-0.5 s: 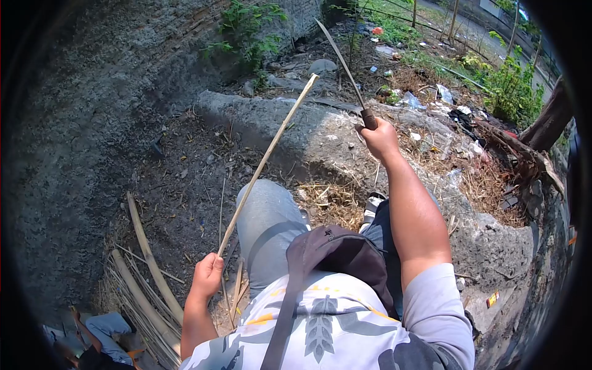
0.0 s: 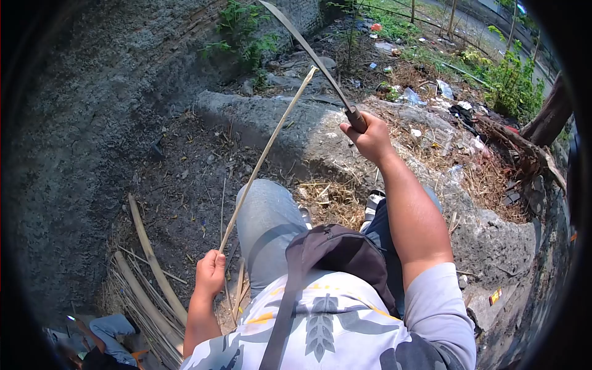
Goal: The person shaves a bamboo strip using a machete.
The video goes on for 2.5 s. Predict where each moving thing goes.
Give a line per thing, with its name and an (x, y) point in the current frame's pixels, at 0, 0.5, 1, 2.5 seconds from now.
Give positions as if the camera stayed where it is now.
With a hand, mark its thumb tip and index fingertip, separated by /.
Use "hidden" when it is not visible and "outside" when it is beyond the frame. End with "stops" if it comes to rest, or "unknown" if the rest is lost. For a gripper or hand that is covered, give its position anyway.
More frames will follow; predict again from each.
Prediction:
machete with brown handle: (319, 63) (252, 165) (261, 148) (268, 138)
long thin bamboo strip: (263, 158) (265, 147) (265, 161) (278, 166)
left hand: (223, 254)/(221, 263) (241, 230)/(246, 245) (247, 221)/(255, 237) (251, 232)/(258, 246)
right hand: (341, 125)/(351, 127) (326, 159)/(326, 149) (331, 158)/(335, 151) (335, 150)/(336, 145)

